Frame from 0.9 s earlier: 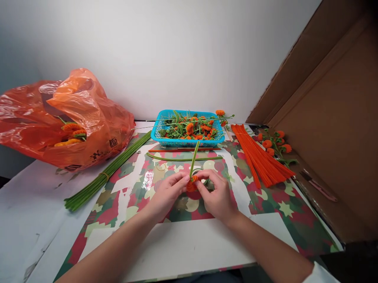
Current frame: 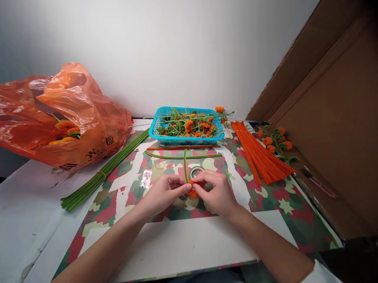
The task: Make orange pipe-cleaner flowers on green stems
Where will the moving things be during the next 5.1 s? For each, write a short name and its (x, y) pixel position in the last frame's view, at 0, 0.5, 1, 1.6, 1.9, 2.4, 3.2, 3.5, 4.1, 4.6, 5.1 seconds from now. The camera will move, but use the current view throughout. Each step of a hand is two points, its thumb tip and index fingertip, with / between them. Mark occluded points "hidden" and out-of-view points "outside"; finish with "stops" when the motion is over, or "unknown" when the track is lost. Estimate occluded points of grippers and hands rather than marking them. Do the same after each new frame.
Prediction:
orange pipe-cleaner flower with green stem: (193, 190) (194, 200) (193, 187) (195, 187) (189, 182) (191, 181) (194, 174) (194, 172) (203, 175) stops
left hand: (195, 187)/(190, 193) (197, 188)/(195, 197) (199, 179)/(194, 188) (200, 181)/(194, 186) (194, 173)/(192, 180) (196, 178)/(193, 183) (195, 184)/(195, 173) (194, 181)/(191, 166) (197, 188)/(194, 172) (197, 188)/(182, 179) (195, 188)/(179, 181)
right hand: (195, 184)/(190, 186) (193, 176)/(192, 181) (201, 161)/(198, 164) (201, 160)/(198, 161) (197, 167)/(193, 163) (198, 166)/(195, 170) (211, 156)/(210, 161) (204, 165)/(200, 163) (212, 157)/(208, 159) (193, 180)/(195, 178) (199, 174)/(196, 170)

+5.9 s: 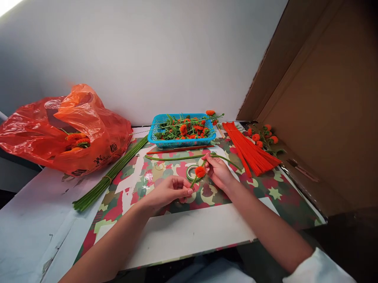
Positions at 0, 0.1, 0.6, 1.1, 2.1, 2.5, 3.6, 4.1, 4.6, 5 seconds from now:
orange pipe-cleaner flower with green stem: (200, 171) (197, 171) (195, 176) (190, 177) (195, 173) stops
left hand: (196, 191)/(188, 195) (196, 192)/(192, 194) (197, 183)/(196, 184) (192, 176)/(193, 179) (195, 179)/(189, 187) (194, 177)/(189, 184) (194, 179)/(190, 182) (195, 178)/(192, 185) (192, 176)/(190, 183) (193, 179)/(190, 186)
right hand: (205, 153)/(203, 160) (204, 154)/(202, 161) (199, 159)/(195, 165) (195, 166)/(192, 168) (200, 159)/(199, 162) (199, 161)/(196, 164) (193, 169)/(190, 175) (190, 173)/(188, 176) (194, 167)/(190, 174) (196, 167)/(194, 170)

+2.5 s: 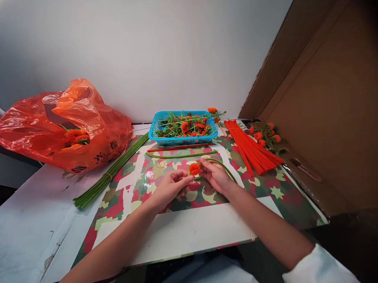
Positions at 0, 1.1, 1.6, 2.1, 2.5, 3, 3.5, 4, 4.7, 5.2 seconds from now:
left hand: (196, 176)/(190, 183) (196, 177)/(191, 181) (196, 176)/(193, 183) (194, 174)/(192, 182) (195, 177)/(191, 184) (194, 178)/(195, 180) (193, 177)/(194, 179) (196, 177)/(193, 180) (181, 170)/(185, 171) (188, 171)/(188, 171)
right hand: (201, 159)/(197, 162) (194, 167)/(191, 173) (191, 171)/(189, 174) (196, 165)/(192, 172) (198, 165)/(195, 168) (200, 167)/(195, 168) (198, 170)/(193, 171) (196, 168)/(197, 170) (198, 172)/(197, 172) (197, 169)/(197, 169)

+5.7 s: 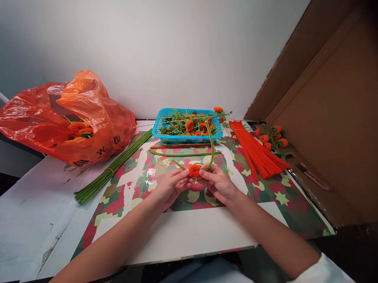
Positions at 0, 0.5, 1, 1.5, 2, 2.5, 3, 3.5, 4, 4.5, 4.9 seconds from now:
orange pipe-cleaner flower with green stem: (194, 171) (195, 171) (195, 181) (193, 172) (191, 171) (190, 170) (193, 174) (194, 176) (192, 178) (193, 180) (191, 181)
left hand: (192, 170)/(191, 174) (191, 171)/(195, 171) (194, 176)/(196, 180) (191, 168)/(191, 172) (191, 169)/(192, 171) (189, 167)/(191, 169) (192, 171)/(193, 173) (194, 174)/(194, 177) (193, 171)/(195, 176) (198, 181)/(200, 189) (193, 172)/(190, 185)
right hand: (200, 171)/(202, 169) (202, 169)/(200, 170) (202, 177)/(201, 174) (197, 172)/(198, 170) (196, 172)/(201, 172) (201, 170)/(200, 168) (195, 177)/(203, 170) (200, 177)/(202, 170) (196, 180)/(202, 173) (195, 181)/(200, 182) (195, 175)/(193, 172)

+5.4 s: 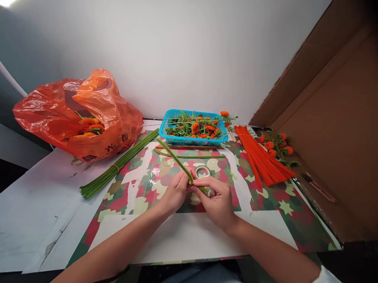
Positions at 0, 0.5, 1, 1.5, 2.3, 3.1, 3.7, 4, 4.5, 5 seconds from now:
orange pipe-cleaner flower with green stem: (191, 181) (196, 181) (198, 186) (196, 176) (199, 180) (199, 182) (200, 177) stops
left hand: (194, 171)/(192, 181) (196, 173)/(196, 185) (197, 174)/(196, 184) (197, 174)/(197, 182) (195, 183)/(205, 175) (196, 187)/(205, 178) (197, 181)/(201, 179) (198, 180)/(198, 182) (197, 180)/(198, 182) (193, 180)/(196, 182)
right hand: (194, 187)/(191, 186) (197, 185)/(201, 191) (199, 184)/(199, 191) (198, 181)/(203, 193) (201, 175)/(205, 187) (201, 180)/(196, 187) (201, 177)/(202, 188) (202, 176)/(202, 187) (202, 174)/(203, 186) (199, 175)/(198, 185)

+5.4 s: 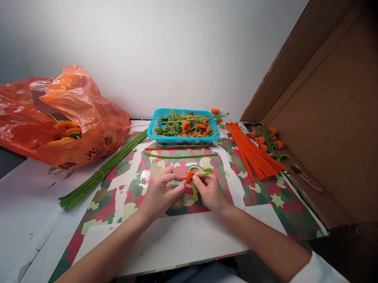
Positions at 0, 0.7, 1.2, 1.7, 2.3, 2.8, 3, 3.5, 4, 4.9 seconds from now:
left hand: (185, 179)/(189, 183) (190, 184)/(194, 175) (187, 186)/(196, 180) (189, 187)/(188, 191) (193, 184)/(190, 185) (190, 179)/(188, 183) (191, 180)/(189, 184) (192, 183)/(190, 183) (190, 182)/(192, 178) (186, 176)/(188, 171)
right hand: (192, 175)/(190, 183) (191, 180)/(192, 190) (191, 180)/(197, 190) (193, 179)/(193, 192) (194, 172)/(192, 176) (191, 177)/(191, 170) (191, 178)/(192, 179) (189, 188)/(186, 189) (193, 184)/(188, 186) (192, 180)/(189, 181)

